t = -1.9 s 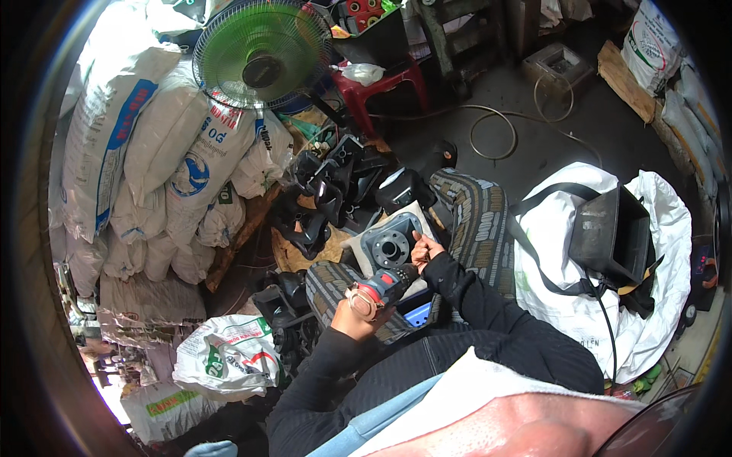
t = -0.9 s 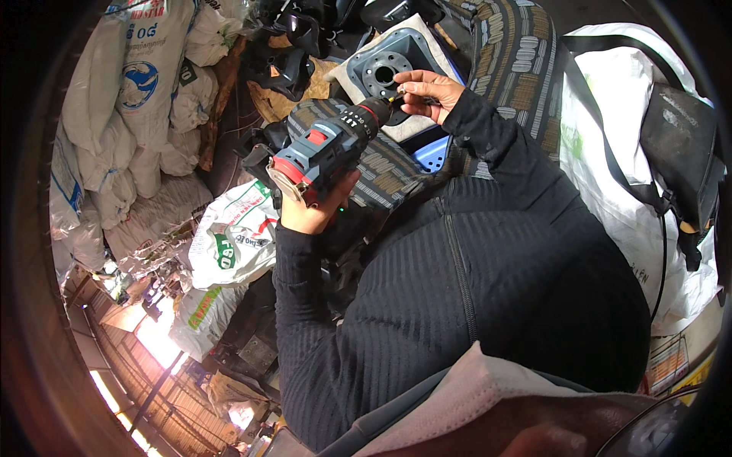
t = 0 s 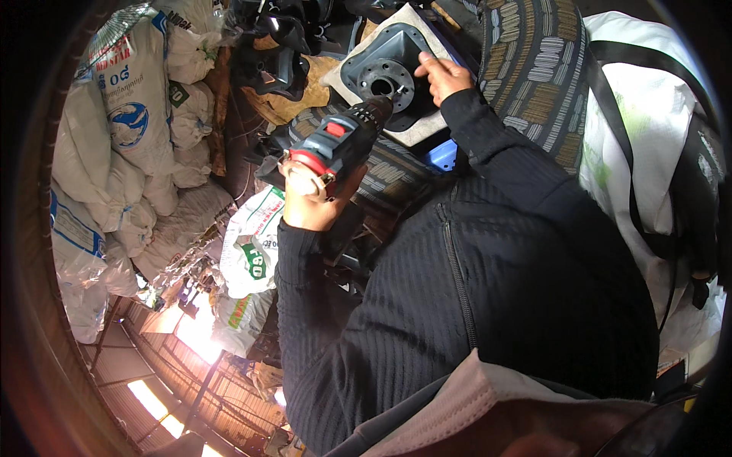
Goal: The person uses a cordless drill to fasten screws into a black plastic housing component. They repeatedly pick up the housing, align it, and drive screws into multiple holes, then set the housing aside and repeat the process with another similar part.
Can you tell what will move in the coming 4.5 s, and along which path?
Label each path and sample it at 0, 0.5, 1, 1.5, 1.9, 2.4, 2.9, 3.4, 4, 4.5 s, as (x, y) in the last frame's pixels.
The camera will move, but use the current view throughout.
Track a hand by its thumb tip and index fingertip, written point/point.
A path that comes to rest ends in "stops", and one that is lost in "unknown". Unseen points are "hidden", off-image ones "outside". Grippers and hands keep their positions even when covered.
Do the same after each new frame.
blue and red cordless drill: (335, 141) (327, 156) (356, 158) (350, 136) (330, 139) (339, 129) (366, 146) (356, 129) (345, 166) (328, 163)
left hand: (359, 174)/(347, 155) (358, 188)/(346, 165) (368, 184)/(355, 155) (354, 170)/(349, 144) (358, 171)/(342, 147) (356, 161)/(348, 128) (369, 171)/(362, 130) (363, 161)/(353, 134) (377, 200)/(363, 173) (362, 199)/(345, 175)
right hand: (415, 58)/(411, 75) (398, 80)/(392, 92) (408, 81)/(400, 91) (393, 73)/(398, 73) (393, 73)/(400, 72) (392, 74)/(399, 82) (394, 77)/(402, 90) (395, 73)/(403, 83) (424, 64)/(389, 82) (402, 96)/(387, 98)

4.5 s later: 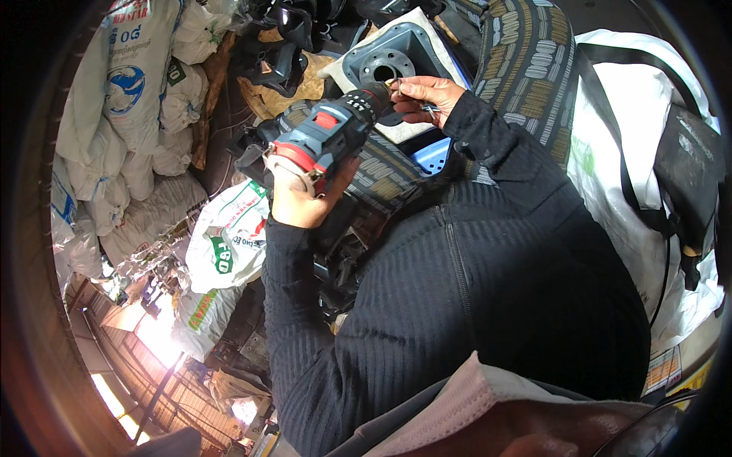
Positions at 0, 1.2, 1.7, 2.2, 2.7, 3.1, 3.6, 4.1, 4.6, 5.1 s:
blue and red cordless drill: (323, 137) (318, 111) (333, 88) (340, 107) (373, 163) (397, 201) stops
black plastic horn housing: (389, 65) (390, 71) (390, 70) (392, 70) (396, 65) (329, 83) (221, 192) hidden hidden hidden
black plastic horn housing: hidden hidden hidden hidden hidden hidden hidden (262, 74) (266, 69) (372, 50)
left hand: (354, 171)/(339, 145) (345, 142)/(333, 115) (335, 115)/(335, 95) (323, 129)/(340, 108) (367, 180)/(355, 131) (318, 178)/(295, 154) (227, 184)/(227, 190) (275, 103)/(261, 103) (277, 84)/(277, 86) (359, 99)/(362, 88)
right hand: (404, 84)/(389, 86) (426, 66)/(414, 70) (395, 80)/(400, 83) (394, 88)/(401, 87) (407, 65)/(412, 65) (375, 58)/(365, 64) (457, 34)/(449, 37) (437, 56)/(433, 64) (413, 66)/(411, 70) (404, 51)/(384, 6)

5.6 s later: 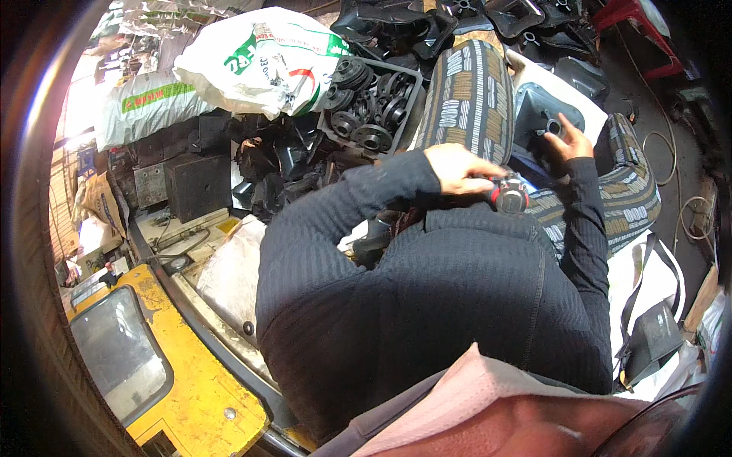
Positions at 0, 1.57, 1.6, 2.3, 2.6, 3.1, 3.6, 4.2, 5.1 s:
blue and red cordless drill: (501, 192) (479, 169) (477, 172) (475, 105) (477, 100) (474, 115) (465, 92) (471, 96) (490, 72)
black plastic horn housing: (547, 120) (554, 125) (554, 125) (554, 125) (554, 125) (554, 125) (543, 123) (557, 127) (561, 125)
handful of silver screws: hidden (577, 164) (577, 164) (563, 171) (564, 170) (557, 165) hidden hidden hidden
left hand: (490, 194)/(504, 176) (493, 192)/(497, 155) (493, 196)/(495, 156) (496, 148)/(495, 130) (496, 138)/(504, 125) (496, 145)/(513, 114) (493, 136)/(495, 108) (485, 128)/(496, 110) (510, 111)/(513, 91)
right hand: (551, 134)/(561, 113) (588, 149)/(584, 139) (587, 148)/(583, 138) (564, 148)/(556, 140) (565, 147)/(556, 139) (565, 142)/(553, 134) (565, 127)/(557, 134) (553, 124)/(549, 137) (557, 124)/(546, 132)

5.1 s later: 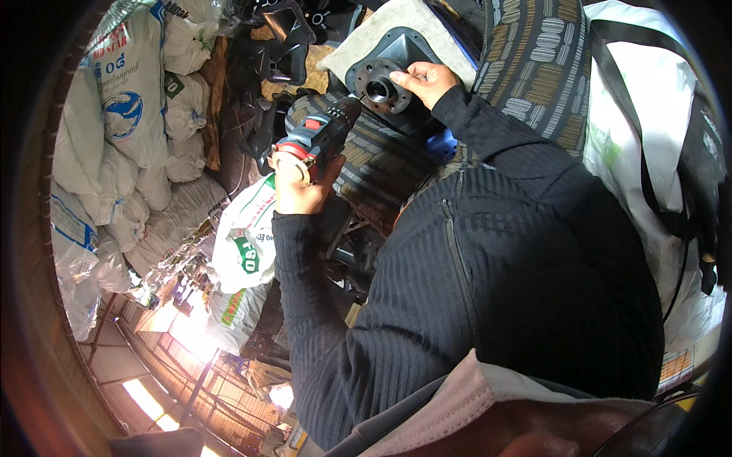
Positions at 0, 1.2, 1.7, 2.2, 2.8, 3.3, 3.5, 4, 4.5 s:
blue and red cordless drill: (313, 135) (317, 122) (349, 180) (338, 181) (368, 213) (336, 168) (345, 156) (338, 141) (325, 116)
handful of silver screws: hidden hidden (437, 96) (436, 99) (450, 131) hidden hidden hidden hidden
left hand: (340, 162)/(325, 143) (344, 153)/(325, 138) (381, 200)/(367, 180) (373, 209)/(354, 183) (371, 223)/(368, 204) (358, 191)/(341, 172) (351, 187)/(344, 168) (338, 175)/(334, 158) (335, 151)/(329, 122)
right hand: (391, 76)/(403, 85) (412, 78)/(421, 76) (423, 76)/(400, 69) (416, 80)/(396, 80) (416, 116)/(410, 118) (414, 67)/(417, 63) (409, 73)/(416, 71) (406, 76)/(410, 76) (406, 74)/(409, 74)

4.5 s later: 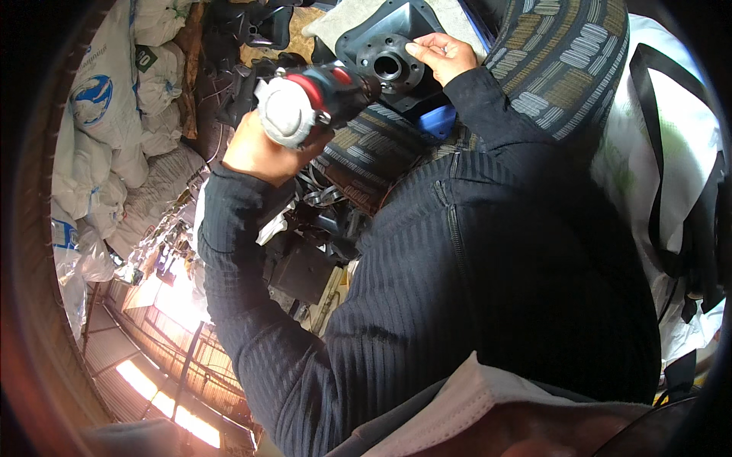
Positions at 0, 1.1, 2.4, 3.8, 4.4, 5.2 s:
blue and red cordless drill: (313, 98) (300, 116) (357, 98) (324, 98) (343, 106) (349, 174)
left hand: (325, 140)/(317, 105) (330, 150)/(313, 120) (341, 132)/(335, 111) (330, 130)/(326, 103) (337, 148)/(328, 127) (368, 195)/(363, 178)
right hand: (405, 48)/(408, 47) (403, 39)/(420, 51) (395, 46)/(406, 59) (399, 43)/(397, 35) (400, 49)/(416, 71) (437, 55)/(404, 42)

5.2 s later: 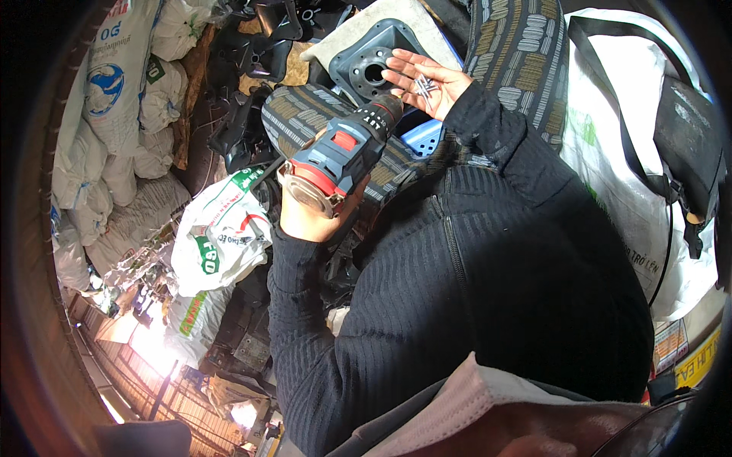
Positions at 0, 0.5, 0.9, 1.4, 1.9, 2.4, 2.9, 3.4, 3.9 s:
blue and red cordless drill: (340, 154) (348, 152) (343, 150) (353, 152) (346, 110) (368, 124) (358, 130) (359, 131) (359, 150)
left hand: (356, 178)/(352, 158) (363, 178)/(357, 156) (356, 168)/(352, 150) (360, 173)/(356, 137) (353, 142)/(342, 127) (371, 149)/(363, 98) (367, 152)/(365, 120) (370, 149)/(373, 120) (372, 169)/(373, 147)
right hand: (419, 62)/(392, 54) (411, 61)/(390, 59) (411, 63)/(392, 68) (417, 65)/(399, 73) (393, 58)/(395, 67) (390, 66)/(396, 82) (391, 65)/(397, 86) (397, 75)/(396, 85) (432, 48)/(407, 47)

